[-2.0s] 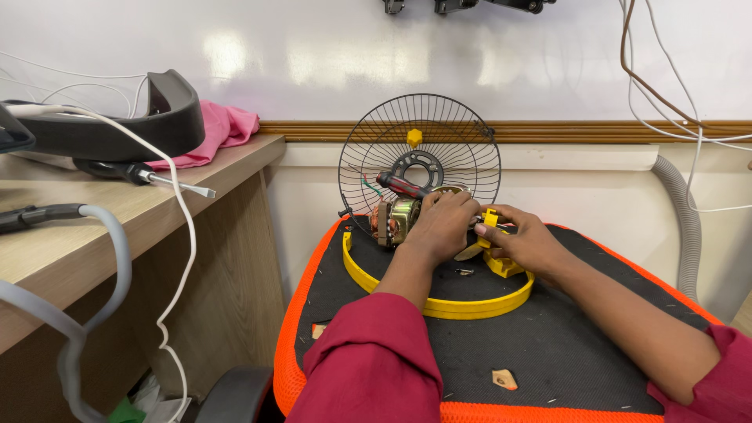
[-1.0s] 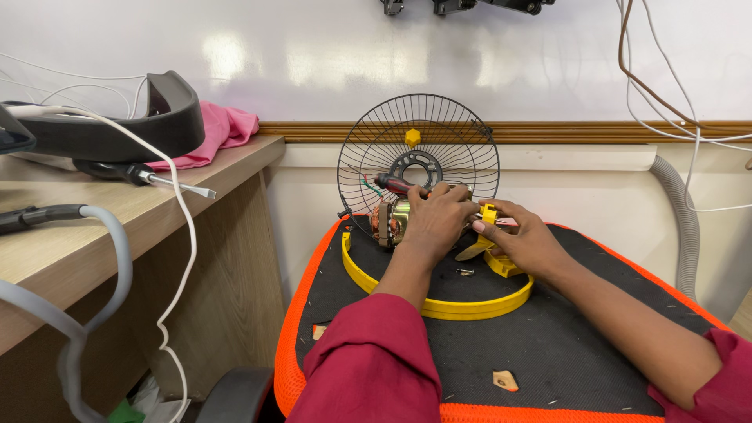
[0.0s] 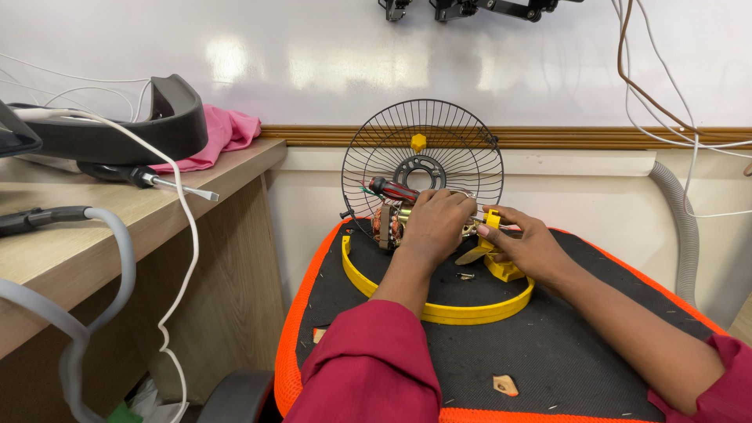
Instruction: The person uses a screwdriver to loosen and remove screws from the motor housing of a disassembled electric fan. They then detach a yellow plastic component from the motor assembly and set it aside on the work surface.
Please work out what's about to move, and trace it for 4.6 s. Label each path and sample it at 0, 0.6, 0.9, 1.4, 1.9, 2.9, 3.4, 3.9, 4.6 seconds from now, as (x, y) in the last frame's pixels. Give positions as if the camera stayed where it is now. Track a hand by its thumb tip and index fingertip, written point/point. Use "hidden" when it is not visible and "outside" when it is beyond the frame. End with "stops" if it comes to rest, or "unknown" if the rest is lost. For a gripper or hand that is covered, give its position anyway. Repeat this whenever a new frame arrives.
left hand: (460, 217)/(469, 209) (459, 225)/(476, 221) (470, 225)/(476, 222) (469, 223)/(479, 221) (472, 225)/(481, 214) (472, 225)/(480, 217) (470, 222)/(476, 221) (477, 219)/(482, 213) (466, 214)/(478, 208)
right hand: (480, 230)/(483, 209) (480, 231)/(481, 214) (480, 231)/(482, 216) (483, 229)/(483, 214) (481, 232)/(482, 220) (482, 227)/(479, 221) (486, 227)/(484, 213) (494, 215)/(482, 222) (494, 214)/(482, 217)

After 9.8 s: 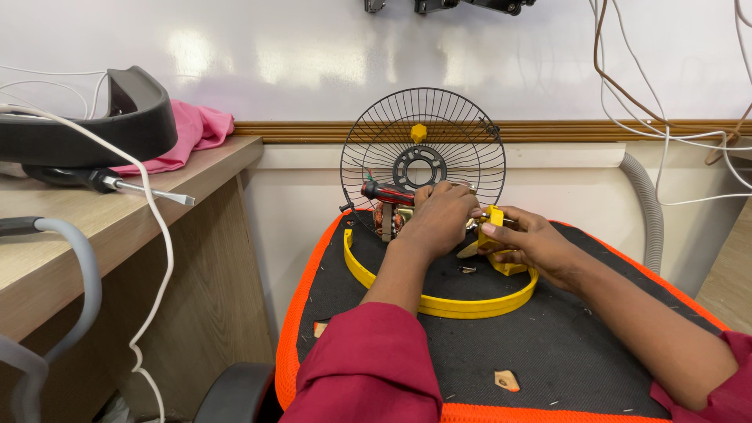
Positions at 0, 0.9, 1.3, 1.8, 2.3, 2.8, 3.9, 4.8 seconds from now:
red and black screwdriver: (402, 197) (400, 196) (401, 197) (399, 199) (399, 198) (400, 198) (390, 245) (395, 245)
small yellow plastic gear housing: (491, 226) (488, 224) (490, 224) (492, 222) (491, 223) (492, 222) (510, 210) (501, 218)
left hand: (464, 216)/(477, 214) (468, 213)/(475, 214) (475, 213)/(479, 212) (459, 212)/(468, 212) (469, 211)/(474, 215) (467, 214)/(473, 210) (467, 205)/(471, 195) (477, 214)/(473, 213)
right hand: (485, 224)/(479, 221) (485, 229)/(480, 216) (485, 226)/(482, 219) (487, 225)/(484, 212) (486, 226)/(483, 217) (489, 222)/(481, 216) (518, 211)/(493, 200) (516, 197)/(497, 189)

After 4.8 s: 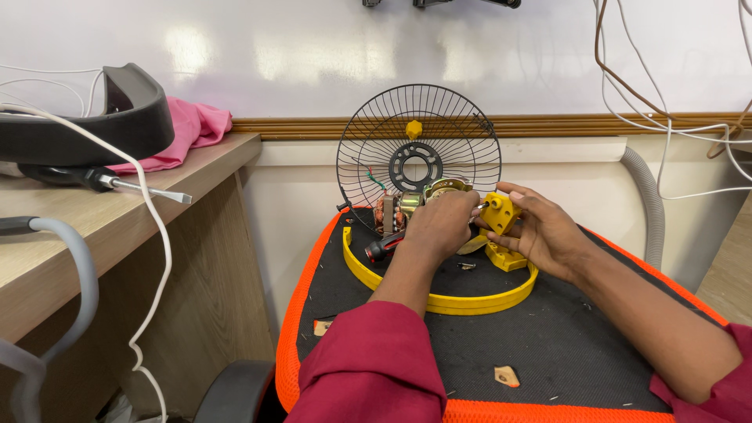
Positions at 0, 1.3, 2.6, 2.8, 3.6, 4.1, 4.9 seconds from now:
right hand: (515, 193)/(495, 185) (501, 202)/(497, 209) (501, 210)/(491, 210) stops

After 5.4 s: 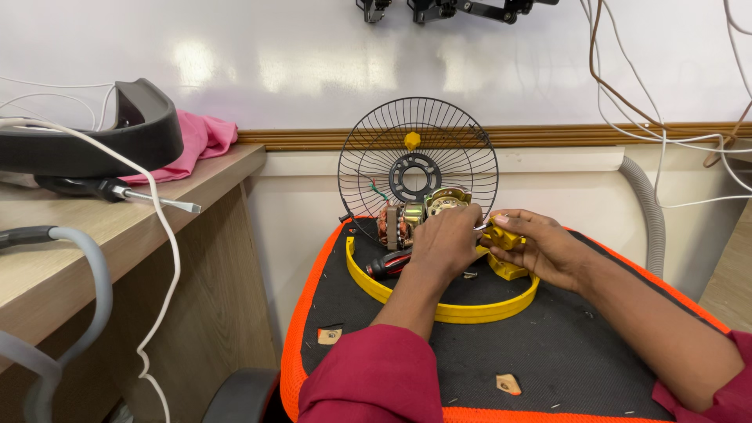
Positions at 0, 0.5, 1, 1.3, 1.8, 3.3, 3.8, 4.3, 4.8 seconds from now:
left hand: (483, 239)/(474, 226) (477, 232)/(474, 230) (480, 238)/(473, 228) (480, 230)/(469, 235) (484, 237)/(470, 227) (481, 244)/(472, 229) (474, 226)/(470, 229) (482, 248)/(471, 227) (481, 250)/(468, 224)

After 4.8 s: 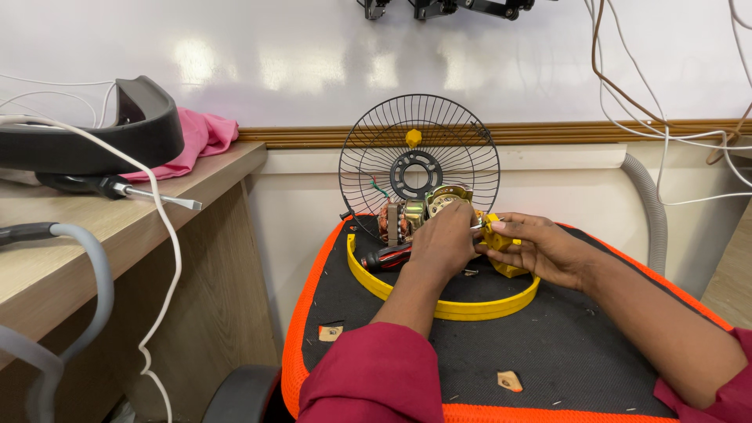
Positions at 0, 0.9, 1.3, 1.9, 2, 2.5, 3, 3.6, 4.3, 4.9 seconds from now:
left hand: (482, 249)/(469, 223) (480, 247)/(475, 228) (483, 232)/(480, 228) (482, 234)/(481, 227) (478, 235)/(481, 226) (483, 247)/(472, 226) (478, 235)/(476, 227) stops

